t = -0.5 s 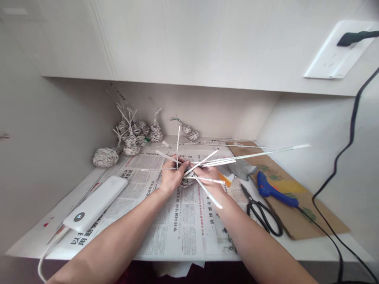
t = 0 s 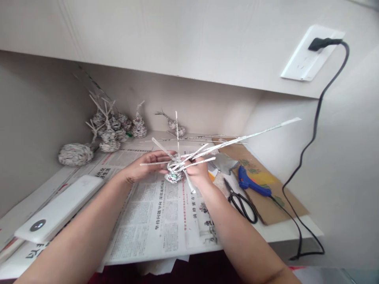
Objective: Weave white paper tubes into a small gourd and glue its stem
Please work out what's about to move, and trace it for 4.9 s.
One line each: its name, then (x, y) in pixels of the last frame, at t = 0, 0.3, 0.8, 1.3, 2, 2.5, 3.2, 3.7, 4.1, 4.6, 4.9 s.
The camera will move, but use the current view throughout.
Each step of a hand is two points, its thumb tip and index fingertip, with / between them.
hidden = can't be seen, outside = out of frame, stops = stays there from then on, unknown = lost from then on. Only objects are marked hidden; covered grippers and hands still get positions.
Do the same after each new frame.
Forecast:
unfinished woven paper gourd with long white spokes: (174, 170) (173, 174) (173, 174) (174, 174) (170, 162) (174, 170) (172, 170) (175, 170) (175, 172) stops
left hand: (169, 168)/(176, 156) (173, 165)/(173, 158) (176, 159)/(172, 161) (175, 161)/(172, 162) (170, 154)/(167, 156) (175, 160)/(173, 162) (172, 160)/(170, 161) (174, 160)/(174, 160) stops
right hand: (182, 159)/(182, 163) (178, 163)/(178, 165) (179, 163)/(178, 166) (176, 162)/(176, 162) (176, 162)/(175, 157) (177, 159)/(181, 162) (175, 161)/(177, 162) (176, 159)/(177, 161) stops

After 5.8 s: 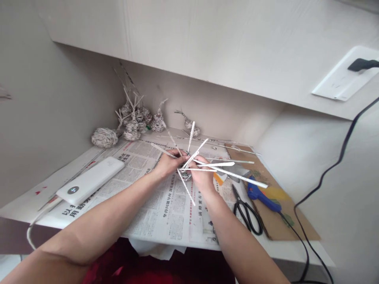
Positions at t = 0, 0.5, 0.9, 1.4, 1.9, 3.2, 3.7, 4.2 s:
unfinished woven paper gourd with long white spokes: (185, 170) (184, 170) (182, 169) (183, 171) (178, 176) (177, 184) (172, 184) (173, 182)
left hand: (192, 158)/(188, 158) (190, 155)/(184, 155) (186, 155)/(182, 155) (188, 160)/(184, 154) (184, 165)/(179, 158) (177, 170)/(173, 167) (171, 170)/(171, 167) (170, 171)/(173, 168)
right hand: (189, 160)/(188, 161) (189, 159)/(190, 161) (187, 158)/(186, 158) (188, 157)/(188, 160) (185, 162)/(183, 163) (182, 160)/(184, 168) (182, 163)/(181, 159) (178, 168)/(179, 165)

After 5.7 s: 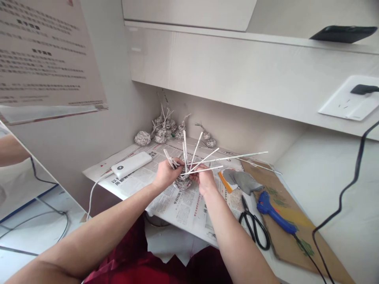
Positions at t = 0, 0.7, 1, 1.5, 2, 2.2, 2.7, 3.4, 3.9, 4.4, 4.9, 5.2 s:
right hand: (192, 165)/(192, 165) (188, 167)/(188, 166) (188, 166)/(188, 166) (189, 165)/(187, 165) (188, 165)/(187, 163) (188, 166)/(187, 166) (188, 166)/(188, 165) (187, 168)/(185, 167) stops

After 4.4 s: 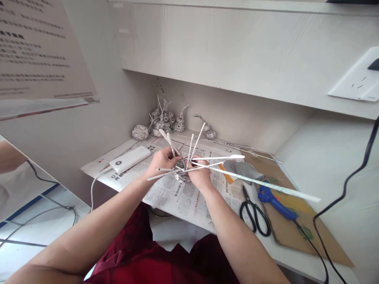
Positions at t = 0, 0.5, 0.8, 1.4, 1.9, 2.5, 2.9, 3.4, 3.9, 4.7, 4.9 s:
right hand: (186, 161)/(185, 160) (185, 161)/(185, 160) (184, 161)/(184, 161) (185, 160)/(187, 160) (187, 160)/(186, 161) (181, 167)/(179, 162) (185, 162)/(187, 159) (180, 164)/(184, 160) (186, 160)/(186, 159) stops

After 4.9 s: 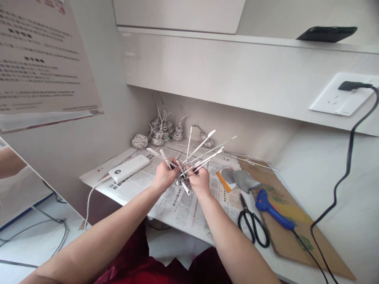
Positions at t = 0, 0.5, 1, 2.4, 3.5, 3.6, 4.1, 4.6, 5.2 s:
left hand: (182, 167)/(180, 166) (181, 167)/(180, 166) (179, 167)/(178, 166) (183, 167)/(188, 166) (186, 165)/(186, 164) (185, 164)/(184, 165) (188, 166)/(186, 165) (187, 165)/(185, 166) (181, 166)/(181, 164)

